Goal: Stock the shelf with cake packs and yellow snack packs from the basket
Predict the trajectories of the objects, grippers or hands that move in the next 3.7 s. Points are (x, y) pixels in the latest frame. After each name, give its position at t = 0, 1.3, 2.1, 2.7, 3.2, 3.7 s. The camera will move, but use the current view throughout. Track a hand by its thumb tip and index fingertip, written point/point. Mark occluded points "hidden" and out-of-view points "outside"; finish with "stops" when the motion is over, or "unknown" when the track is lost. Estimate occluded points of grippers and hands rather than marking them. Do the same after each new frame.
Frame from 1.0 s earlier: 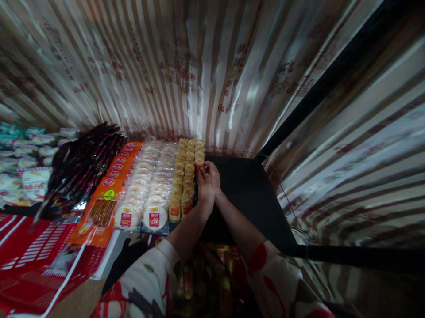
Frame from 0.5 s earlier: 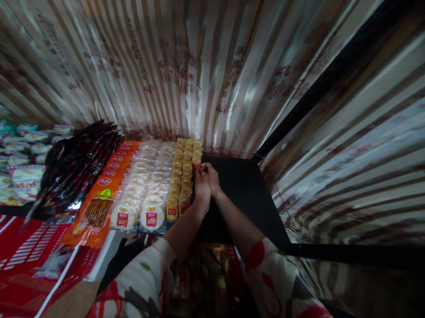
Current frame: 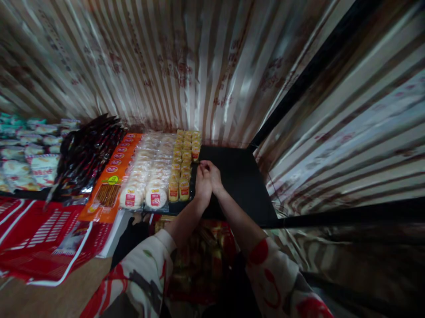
yellow snack pack with red label: hidden hidden hidden hidden (195, 256) (206, 237)
left hand: (204, 171)/(203, 168) (175, 248)/(175, 242) (178, 284)/(184, 277) (191, 291)/(197, 276) unknown
right hand: (202, 168)/(200, 165) (185, 253)/(186, 237) (195, 272)/(191, 266) (207, 267)/(207, 250) (201, 260)/(200, 252) (208, 242)/(206, 231)

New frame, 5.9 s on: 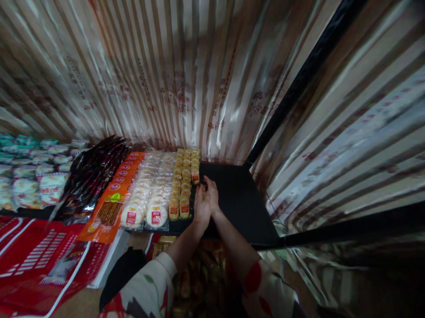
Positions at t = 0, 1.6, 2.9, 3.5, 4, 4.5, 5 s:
yellow snack pack with red label: hidden (204, 269) (210, 261) (210, 228) (209, 200) (197, 182) (195, 182)
left hand: (209, 193)/(207, 184) (190, 284)/(192, 259) (205, 291)/(207, 276) (207, 242)/(203, 237) (205, 217)/(203, 208) (202, 199)/(198, 190) (202, 199)/(197, 189)
right hand: (204, 189)/(203, 176) (209, 268)/(211, 280) (208, 277)/(209, 266) (212, 237)/(211, 229) (208, 206)/(210, 196) (198, 186)/(199, 176) (197, 187)/(197, 178)

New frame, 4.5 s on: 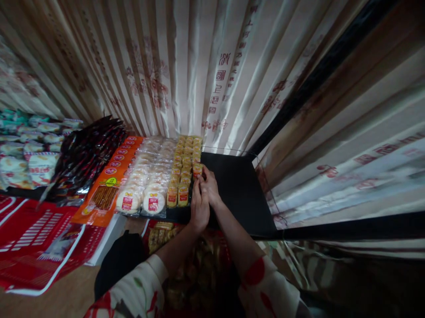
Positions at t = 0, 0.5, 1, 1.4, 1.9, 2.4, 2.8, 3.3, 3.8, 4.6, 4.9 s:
yellow snack pack with red label: hidden hidden hidden hidden hidden hidden hidden hidden hidden (199, 254) (199, 236)
left hand: (203, 189)/(199, 179) (202, 189)/(198, 178) (205, 191)/(201, 180) (214, 232)/(211, 211) (178, 259)/(181, 255) (163, 232)/(164, 226) (161, 228)/(166, 221) (168, 234)/(170, 228) (182, 271)/(186, 266) (196, 255)/(195, 243) (194, 249)/(187, 241)
right hand: (199, 176)/(200, 165) (198, 177)/(199, 167) (201, 179)/(204, 169) (207, 207)/(205, 196) (192, 257)/(186, 247) (176, 241)/(172, 232) (175, 241)/(171, 234) (182, 239)/(178, 229) (185, 276)/(179, 266) (203, 269)/(200, 254) (209, 256)/(210, 245)

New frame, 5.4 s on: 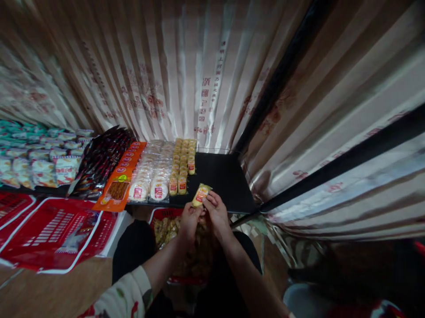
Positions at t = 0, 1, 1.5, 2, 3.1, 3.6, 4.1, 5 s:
yellow snack pack with red label: (201, 195) (192, 172) stops
yellow snack pack with red label: hidden hidden hidden hidden hidden (184, 241) (190, 231) (199, 209)
left hand: (204, 206)/(199, 206) (197, 181)/(195, 175) (195, 184)/(195, 178) (181, 234)/(186, 231) (174, 250)/(180, 246) (179, 247)/(185, 239) (181, 230)/(182, 229) unknown
right hand: (204, 197)/(208, 190) (194, 173)/(195, 172) (197, 177)/(196, 174) (195, 227)/(192, 225) (183, 240)/(186, 239) (186, 246)/(183, 236) (194, 234)/(198, 226) (200, 215)/(201, 208)

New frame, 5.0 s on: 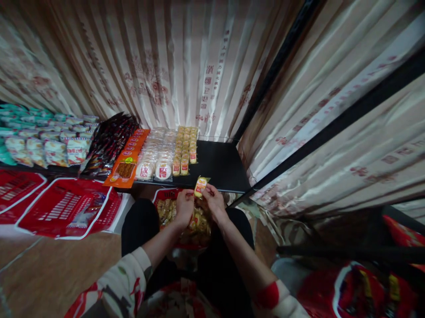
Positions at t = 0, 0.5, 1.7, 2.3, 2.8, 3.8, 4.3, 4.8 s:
yellow snack pack with red label: (201, 186) (199, 166) (194, 159) stops
yellow snack pack with red label: hidden hidden hidden hidden hidden (185, 224) (189, 209) (195, 197)
right hand: (202, 189)/(203, 185) (199, 168)/(200, 164) (196, 163)/(197, 156) (197, 164)/(198, 157) (197, 193)/(192, 187) (188, 223)/(186, 220) (198, 203)/(196, 204) (199, 199)/(198, 196)

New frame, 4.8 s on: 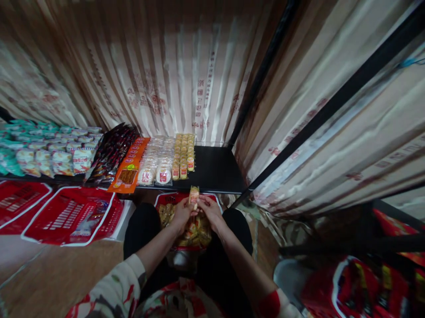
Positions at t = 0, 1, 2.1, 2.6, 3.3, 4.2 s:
yellow snack pack with red label: (194, 198) (192, 169) stops
yellow snack pack with red label: hidden hidden hidden hidden (187, 221) (196, 214)
left hand: (196, 203)/(195, 199) (194, 181)/(193, 173) (192, 184)/(194, 178) (176, 233)/(176, 230) (179, 218)/(183, 211) (193, 214)/(192, 208)
right hand: (197, 199)/(196, 197) (194, 172)/(195, 168) (195, 170)/(196, 168) (186, 229)/(183, 223) (184, 229)/(185, 219) (200, 216)/(197, 219)

